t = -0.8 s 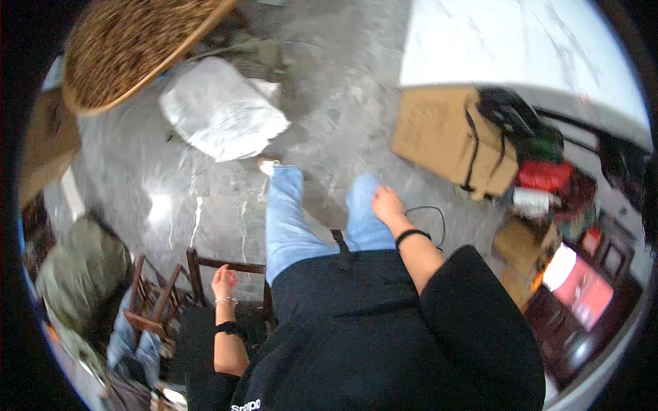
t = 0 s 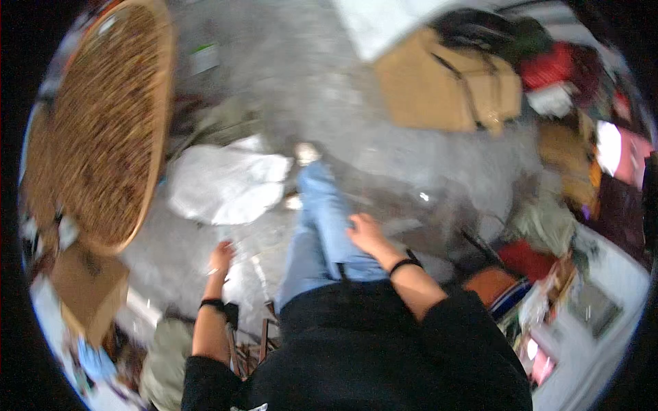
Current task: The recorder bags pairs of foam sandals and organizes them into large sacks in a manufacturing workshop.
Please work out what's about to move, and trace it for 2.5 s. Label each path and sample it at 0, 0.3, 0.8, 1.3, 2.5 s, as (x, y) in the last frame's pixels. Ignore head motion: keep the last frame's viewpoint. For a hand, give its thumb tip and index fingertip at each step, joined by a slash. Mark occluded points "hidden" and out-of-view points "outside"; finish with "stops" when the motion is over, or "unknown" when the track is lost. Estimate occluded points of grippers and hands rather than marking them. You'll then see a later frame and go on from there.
white woven sack: (226, 183) (226, 183) (226, 183) (243, 204) (298, 323)
olive green woven sack: (221, 123) (221, 123) (221, 123) (224, 150) (293, 379)
left hand: (230, 248)/(230, 241) (228, 249)/(226, 245) (306, 252)/(293, 266) (306, 240)/(299, 259) (281, 284)/(298, 273)
right hand: (350, 228)/(353, 219) (322, 209)/(325, 195) (224, 161)/(205, 134) (236, 176)/(229, 174) (234, 333)/(249, 326)

